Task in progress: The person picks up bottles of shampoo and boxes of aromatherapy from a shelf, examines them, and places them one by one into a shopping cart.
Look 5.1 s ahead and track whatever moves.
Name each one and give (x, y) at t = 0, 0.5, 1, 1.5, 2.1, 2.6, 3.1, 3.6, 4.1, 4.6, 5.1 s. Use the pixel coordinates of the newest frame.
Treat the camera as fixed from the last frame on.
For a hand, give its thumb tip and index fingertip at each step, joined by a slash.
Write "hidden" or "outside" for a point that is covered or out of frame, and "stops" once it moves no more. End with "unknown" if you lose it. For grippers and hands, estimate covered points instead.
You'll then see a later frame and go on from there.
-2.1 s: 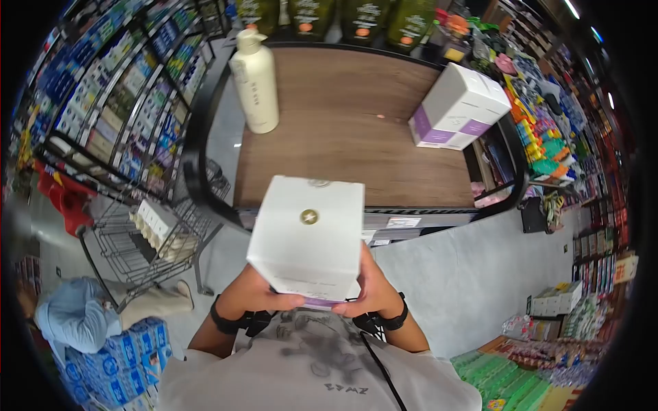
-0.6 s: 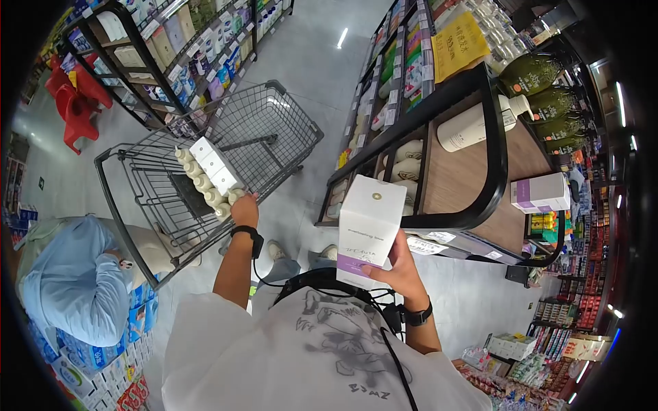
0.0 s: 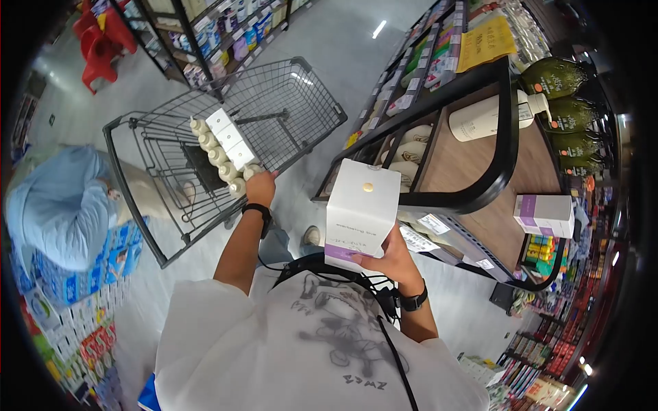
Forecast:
white and purple aromatherapy box: (362, 214) (368, 248) (338, 245) (303, 250) (288, 222) (292, 230) (284, 235) hidden hidden hidden hidden
metal shopping cart: (226, 152) (241, 196) (245, 233) (239, 241) stops
left hand: (276, 173)/(268, 181) (297, 213)/(287, 220) (292, 232)/(284, 229) (312, 309)/(278, 240) (288, 238)/(266, 224) (289, 238)/(284, 229) (281, 245)/(286, 246) (323, 261)/(333, 250) (506, 293)/(509, 279) (548, 241)/(552, 215) (549, 238)/(553, 218)
right hand: (354, 260)/(369, 209) (373, 293)/(375, 241) (355, 290)/(348, 238) (324, 263)/(302, 225) (291, 213)/(286, 214) (296, 222)/(295, 225) (293, 227)/(290, 227) (401, 274)/(389, 267) (493, 308)/(493, 300) (543, 246)/(553, 240) (542, 238)/(549, 233)

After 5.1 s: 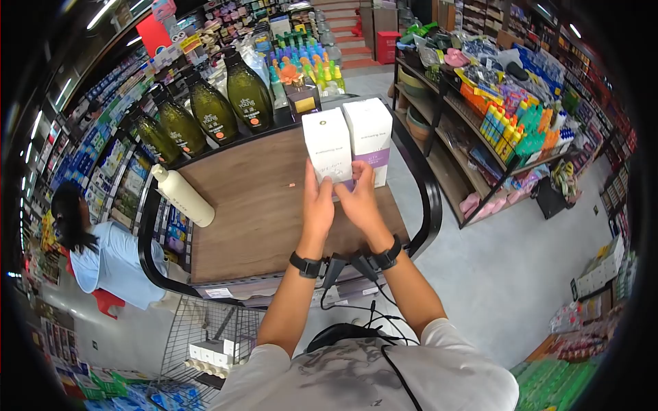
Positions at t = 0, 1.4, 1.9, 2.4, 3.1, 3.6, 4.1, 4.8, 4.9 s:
white and purple aromatherapy box: (329, 149) (163, 351) (161, 378) (159, 339) (202, 341) (214, 342) (207, 335) (215, 342) (216, 342)
left hand: (328, 179)/(312, 158) (152, 384)/(144, 357) (145, 388)/(151, 375) (158, 363)/(152, 350) (198, 345)/(203, 344) (208, 346)/(211, 352) (200, 342)/(204, 344) (216, 350)/(203, 345) (219, 350)/(203, 344)
right hand: (335, 186)/(353, 164) (163, 378)/(159, 355) (153, 385)/(149, 373) (157, 358)/(154, 337) (193, 345)/(194, 338) (210, 344)/(212, 332) (205, 336)/(204, 326) (219, 342)/(216, 333) (220, 341)/(218, 335)

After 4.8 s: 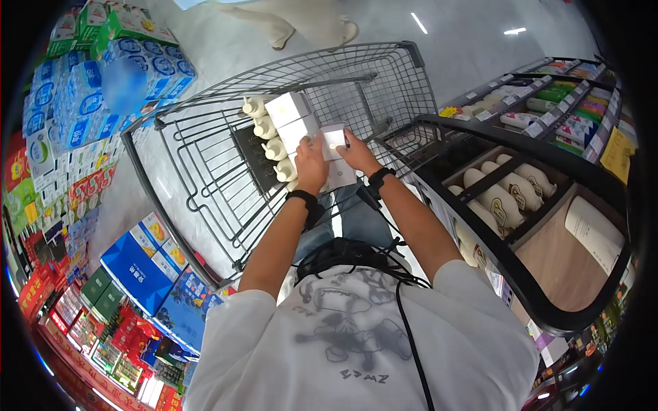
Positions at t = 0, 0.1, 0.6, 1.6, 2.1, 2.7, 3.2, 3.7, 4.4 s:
cream pump shampoo bottle: hidden hidden hidden (478, 300) (478, 305) (477, 309) (465, 349) (417, 367) (274, 309)
left hand: (326, 160)/(319, 133) (328, 161)/(319, 130) (323, 160)/(320, 135) (459, 323)/(470, 307) (492, 313)/(496, 302) (471, 320)/(483, 311) (455, 355)/(471, 344) (409, 380)/(427, 361) (287, 328)/(264, 304)
right hand: (339, 148)/(344, 129) (341, 150)/(344, 132) (374, 181)/(373, 171) (456, 327)/(458, 319) (490, 315)/(498, 308) (471, 317)/(486, 316) (454, 362)/(473, 355) (413, 379)/(428, 365) (349, 317)/(350, 299)

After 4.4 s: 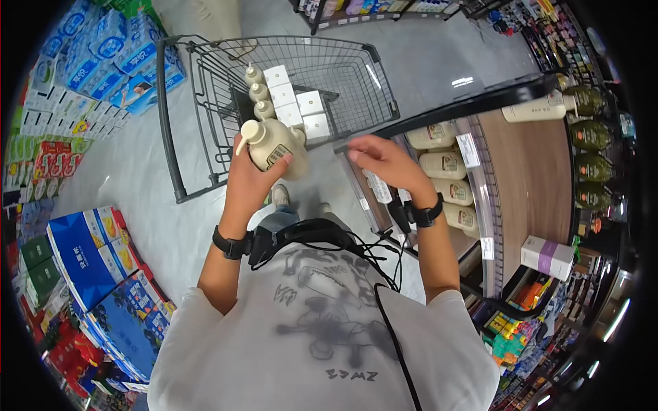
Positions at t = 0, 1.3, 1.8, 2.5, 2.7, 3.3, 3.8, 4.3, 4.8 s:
cream pump shampoo bottle: (275, 147) (299, 77) (299, 83) stops
cream pump shampoo bottle: (460, 217) (460, 217) (460, 217) (460, 217) (460, 217) (460, 217) (456, 225) (457, 231) (459, 239)
left hand: (289, 160)/(267, 133) (302, 67)/(295, 72) (298, 80)/(297, 79) (273, 109)/(282, 109) (279, 118)/(288, 120) (424, 214)/(429, 207) (467, 228)/(472, 219) (455, 239)/(473, 228) (457, 248)/(475, 231)
right hand: (353, 158)/(350, 148) (302, 88)/(296, 71) (303, 91)/(300, 79) (340, 104)/(339, 104) (364, 145)/(362, 145) (427, 253)/(422, 249) (466, 235)/(473, 231) (456, 243)/(472, 238) (456, 250)/(476, 240)

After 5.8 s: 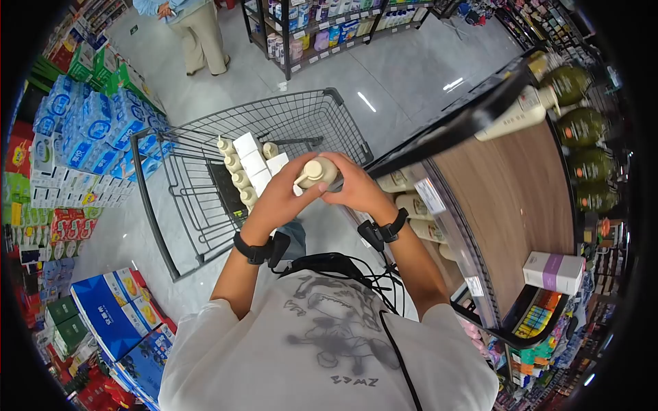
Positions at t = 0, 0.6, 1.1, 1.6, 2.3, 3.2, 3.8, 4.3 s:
cream pump shampoo bottle: (320, 174) (274, 116) (265, 123) (258, 131) (260, 123) stops
cream pump shampoo bottle: (428, 229) (428, 229) (428, 229) (428, 229) (428, 229) (428, 229) (428, 229) (429, 248)
left hand: (322, 185)/(313, 156) (270, 109)/(262, 104) (261, 116)/(253, 119) (260, 129)/(255, 131) (248, 139)/(254, 136) (324, 133)/(332, 141) (422, 252)/(431, 234) (427, 258)/(442, 241)
right hand: (322, 195)/(324, 156) (271, 124)/(280, 101) (267, 129)/(267, 113) (261, 136)/(261, 124) (283, 118)/(283, 115) (352, 158)/(349, 148) (422, 256)/(438, 253) (423, 256)/(450, 254)

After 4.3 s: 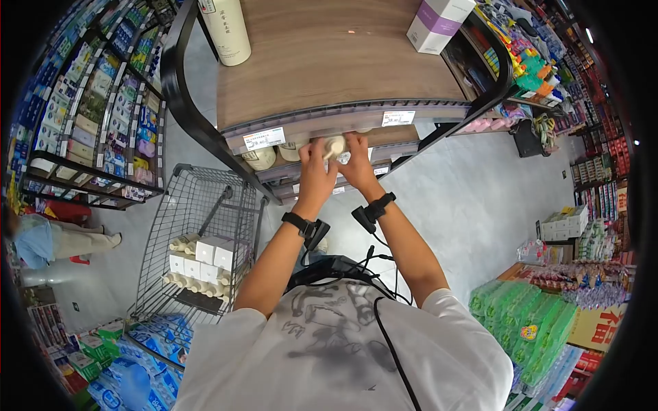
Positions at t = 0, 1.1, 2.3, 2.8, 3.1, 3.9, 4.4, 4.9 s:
cream pump shampoo bottle: (335, 149) (244, 222) (205, 234) (222, 234) (222, 238) (228, 238) stops
left hand: (333, 162)/(321, 139) (250, 233)/(237, 208) (205, 235)/(210, 242) (229, 238)/(231, 240) (225, 238)/(231, 245) (194, 237)/(202, 235) (272, 194)/(267, 179) (294, 152)/(281, 135)
right hand: (333, 162)/(344, 132) (256, 236)/(244, 206) (213, 239)/(198, 232) (221, 236)/(221, 232) (223, 240)/(222, 238) (219, 219)/(220, 221) (305, 203)/(299, 201) (303, 156)/(305, 129)

